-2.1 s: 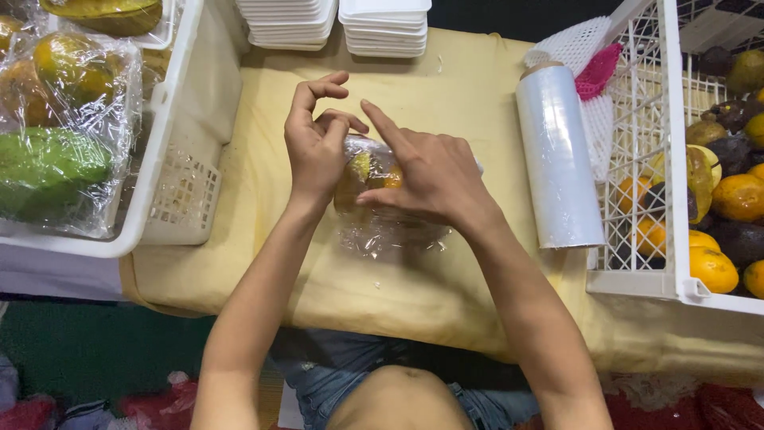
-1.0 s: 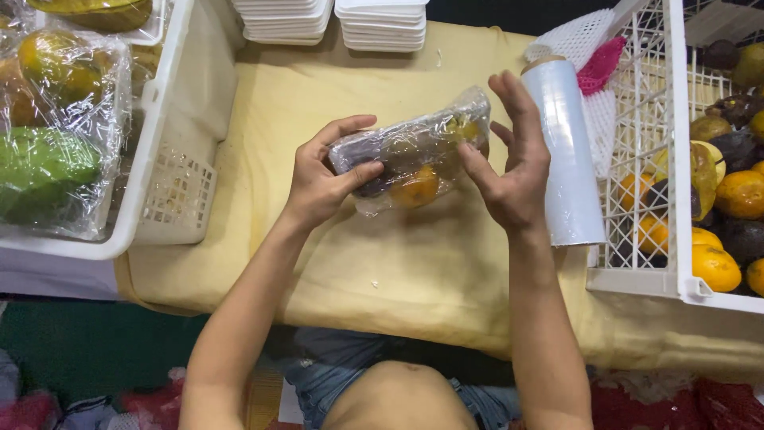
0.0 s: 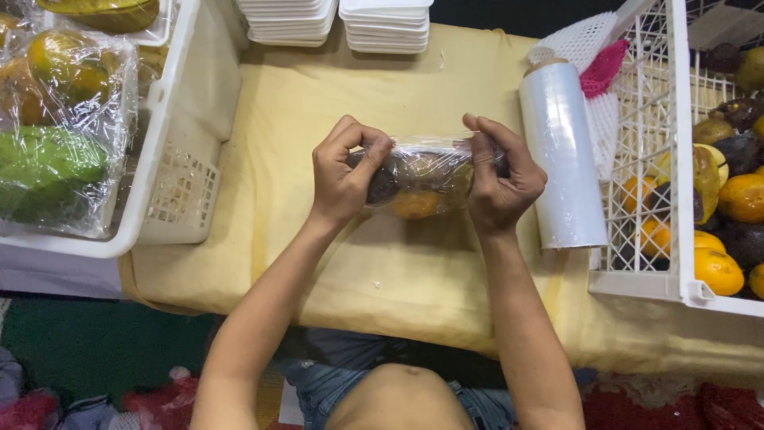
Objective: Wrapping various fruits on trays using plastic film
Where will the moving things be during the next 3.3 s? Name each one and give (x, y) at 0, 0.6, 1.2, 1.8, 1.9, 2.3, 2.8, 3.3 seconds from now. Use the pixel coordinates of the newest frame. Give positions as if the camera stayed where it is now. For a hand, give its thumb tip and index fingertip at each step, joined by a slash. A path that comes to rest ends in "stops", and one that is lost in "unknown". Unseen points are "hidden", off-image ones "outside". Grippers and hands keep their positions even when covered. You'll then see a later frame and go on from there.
film-wrapped tray of mixed fruit: (424, 177) (430, 183) (427, 183) (428, 182) (428, 184) (423, 181) (421, 167) (369, 146)
left hand: (388, 139)/(390, 143) (377, 149)/(410, 152) (377, 151)/(407, 148) (414, 160)/(424, 145) (423, 164)/(431, 147) (399, 145)/(411, 145) (342, 110)/(373, 100) (366, 191)/(320, 134)
right hand: (478, 129)/(479, 122) (487, 154)/(486, 133) (483, 148)/(458, 147) (480, 139)/(464, 127) (473, 139)/(455, 142) (469, 133)/(453, 143) (471, 130)/(466, 118) (469, 132)/(447, 116)

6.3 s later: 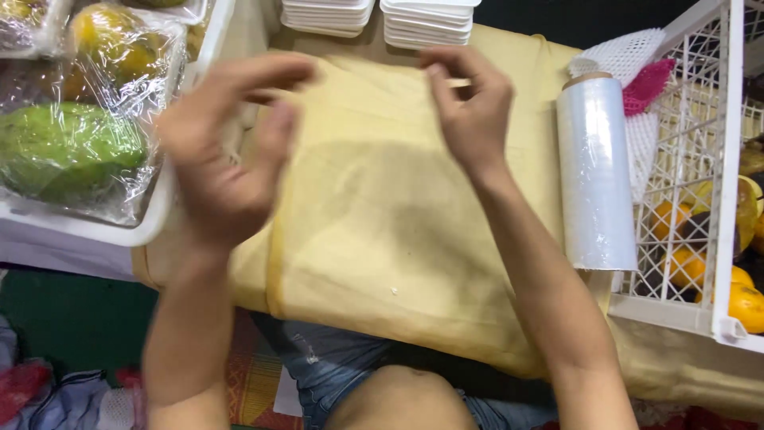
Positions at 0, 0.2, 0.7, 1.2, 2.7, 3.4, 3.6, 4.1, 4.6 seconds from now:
white foam tray: outside outside outside (444, 3) (442, 171) stops
left hand: (279, 88)/(298, 63) (381, 61)/(383, 37) (412, 31)/outside (413, 19)/(389, 4) (394, 130)/(398, 112) (394, 125)/(400, 113) (400, 122)/(409, 118) (525, 234)/(540, 220) (684, 235)/(708, 190)
right hand: (432, 68)/(419, 58) (489, 20)/(487, 4) (478, 1)/outside (493, 31)/(503, 8) (518, 157)/(522, 139) (532, 325)/(521, 278) (728, 289)/(750, 224) (751, 242)/outside outside

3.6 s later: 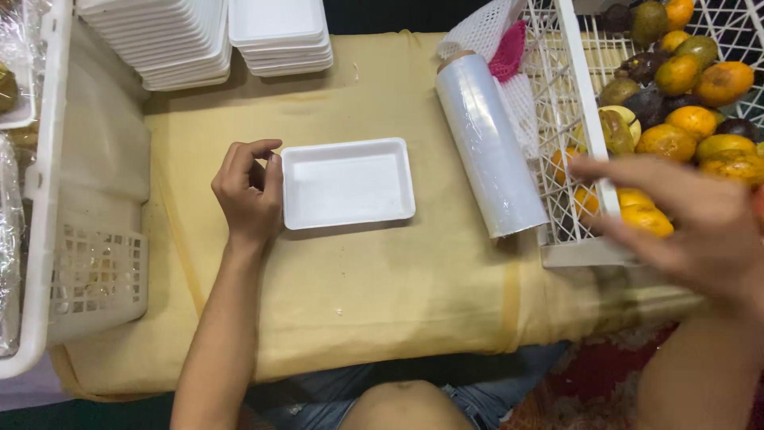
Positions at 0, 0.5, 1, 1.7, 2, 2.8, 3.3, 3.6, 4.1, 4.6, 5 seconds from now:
dark orange with brown blemishes: (666, 143) (663, 145) (692, 93) (364, 128) (311, 149) (304, 169) (311, 169) stops
yellow-orange citrus with dark spots: (734, 168) (734, 168) (734, 168) (734, 168) (734, 168) (734, 168) (734, 168) (734, 168) (740, 164) (649, 134) (489, 148)
left hand: (273, 156)/(279, 150) (415, 228)/(425, 211) (530, 192)/(540, 144) (345, 157)/(332, 104) (300, 171)/(286, 129) (294, 191)/(282, 154) (288, 179)/(278, 145) (316, 170)/(322, 165) (500, 216)/(515, 190) (572, 160)/(612, 92) (469, 165)/(471, 105)
right hand: (593, 225)/(587, 163) (636, 165)/(670, 118) (676, 126)/(735, 41) (363, 166)/(374, 95) (312, 182)/(315, 121) (317, 195)/(306, 146) (431, 248)/(405, 176) (707, 150)/(743, 93) (704, 186)/(743, 136) (604, 155)/(659, 80) (474, 178)/(504, 100)

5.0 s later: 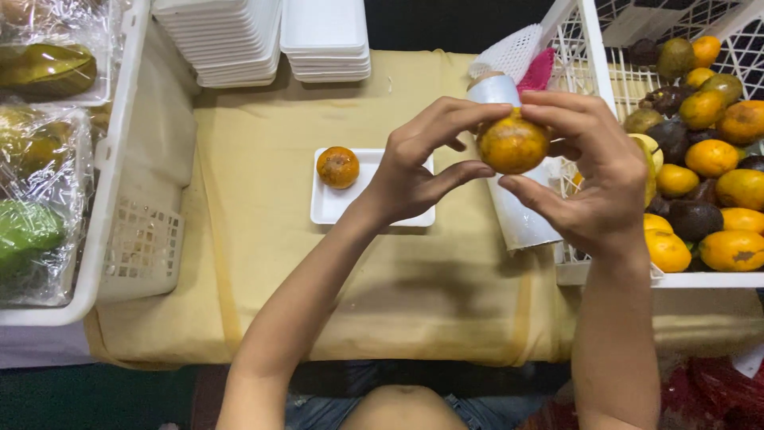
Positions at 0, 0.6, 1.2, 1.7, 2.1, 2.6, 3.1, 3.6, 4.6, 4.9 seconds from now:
yellow-orange citrus with dark spots: (513, 143) (377, 161) (376, 164) stops
smooth bright orange: (712, 158) (712, 158) (712, 158) (712, 158) (712, 158) (711, 155) (723, 115) (534, 136) (412, 161) (414, 162)
left hand: (492, 164)/(498, 110) (349, 188)/(345, 134) (347, 191)/(349, 148) (347, 193)/(352, 147) (405, 189)/(416, 138) (602, 214)/(617, 188) (623, 169)/(640, 138) (530, 147)/(539, 103) (411, 183)/(410, 145) (411, 187)/(410, 149)
right hand: (495, 177)/(527, 108) (375, 181)/(380, 136) (374, 181)/(382, 144) (390, 182)/(392, 139) (570, 210)/(572, 160) (695, 146)/outside (704, 122)/(737, 97) (513, 152)/(543, 129) (420, 184)/(416, 138) (423, 185)/(420, 140)

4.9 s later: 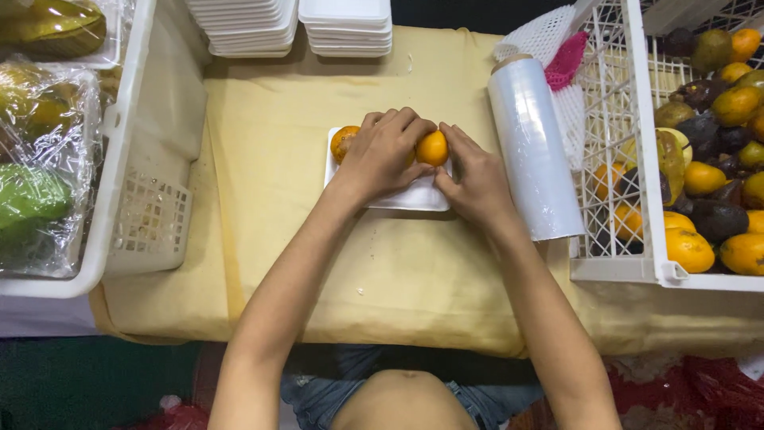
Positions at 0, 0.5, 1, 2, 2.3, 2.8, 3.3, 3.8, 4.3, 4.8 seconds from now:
yellow citrus fruit: (703, 179) (703, 179) (703, 179) (754, 129) (674, 126) (419, 162) (371, 187) stops
left hand: (427, 173)/(428, 133) (446, 163)/(452, 109) (602, 175)/(613, 148) (668, 166)/(697, 112) (646, 166)/(678, 90) (416, 191)/(417, 137) (367, 209)/(365, 170) (366, 205)/(361, 173) (405, 187)/(406, 167) (573, 177)/(586, 157)
right hand: (440, 172)/(440, 124) (499, 215)/(495, 159) outside (758, 146)/outside (698, 144)/(716, 87) (422, 192)/(438, 131) (375, 207)/(385, 168) (389, 202)/(387, 176) (575, 224)/(578, 180) outside

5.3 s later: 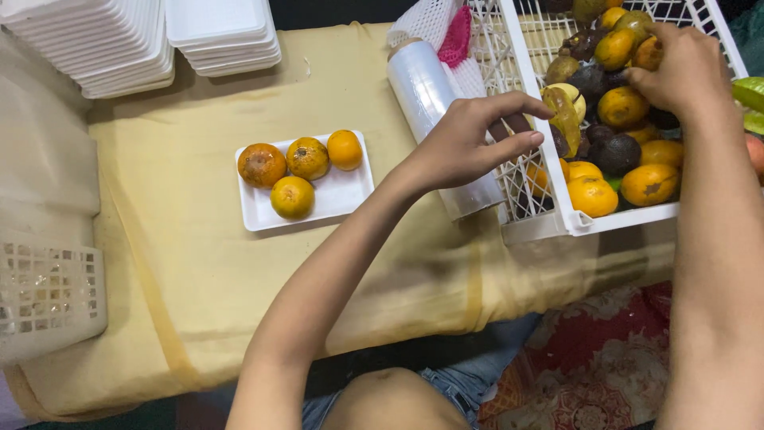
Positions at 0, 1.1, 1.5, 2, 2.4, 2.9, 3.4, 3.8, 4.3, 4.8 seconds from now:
greenish orange with a brown spot: (654, 54) (378, 145) (315, 193) (317, 195) (318, 203) stops
roll of plastic film: (444, 129) (444, 129) (444, 129) (444, 129) (439, 130) (430, 135) (409, 66) (366, 65) (376, 76) (386, 88)
left hand: (538, 137)/(550, 119) (395, 163)/(390, 113) (325, 209)/(313, 174) (325, 211)/(313, 181) (400, 204)/(381, 148) (418, 156)/(380, 130) (385, 104)/(347, 62) (309, 69)/(305, 67) (294, 76)/(300, 85) (294, 71)/(299, 61)
right hand: (628, 75)/(648, 27) (401, 166)/(410, 109) (329, 209)/(333, 168) (341, 205)/(338, 176) (465, 134)/(466, 111) (437, 142)/(450, 116) (415, 103)/(414, 56) (359, 113)/(358, 57) (362, 130)/(371, 64) (387, 144)/(382, 65)

